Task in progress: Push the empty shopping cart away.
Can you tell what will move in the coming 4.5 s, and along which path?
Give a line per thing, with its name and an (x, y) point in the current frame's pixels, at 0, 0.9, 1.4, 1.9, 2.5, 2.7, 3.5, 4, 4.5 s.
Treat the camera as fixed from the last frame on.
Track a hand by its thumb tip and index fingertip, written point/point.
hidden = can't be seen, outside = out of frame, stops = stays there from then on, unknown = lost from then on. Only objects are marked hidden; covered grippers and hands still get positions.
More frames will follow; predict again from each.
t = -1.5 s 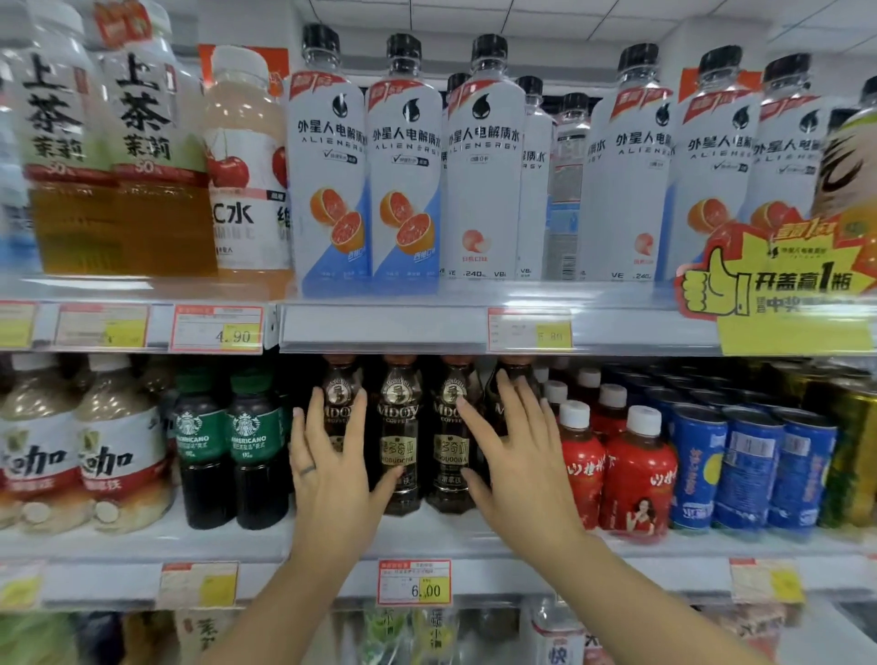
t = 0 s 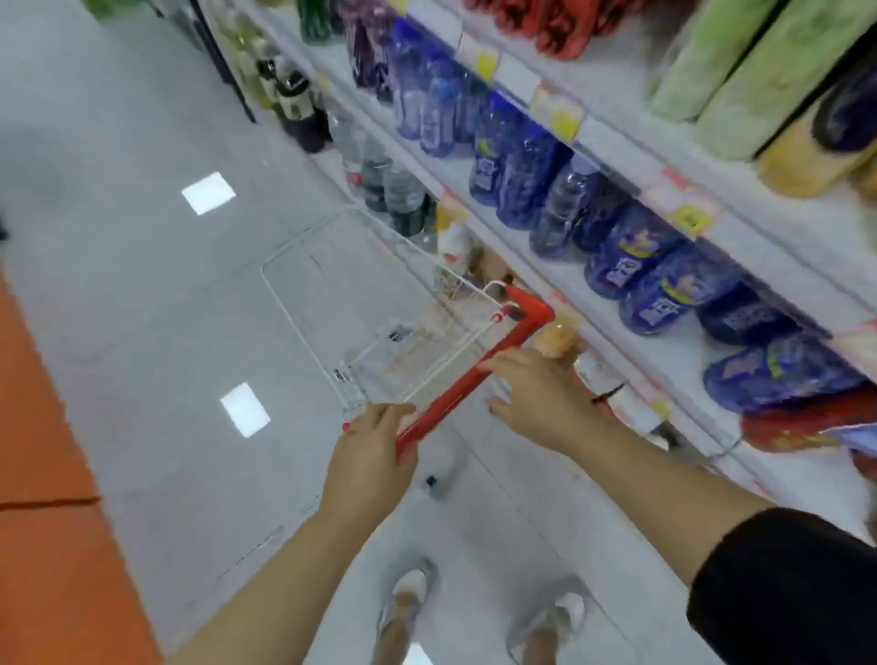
white wire shopping cart with red handle: (400, 315) (417, 427) (533, 645) outside outside outside hidden hidden hidden
left hand: (411, 443)/(413, 406) (431, 555)/(426, 540) outside outside outside outside unknown
right hand: (483, 391)/(475, 355) (445, 544)/(483, 520) outside outside outside outside unknown

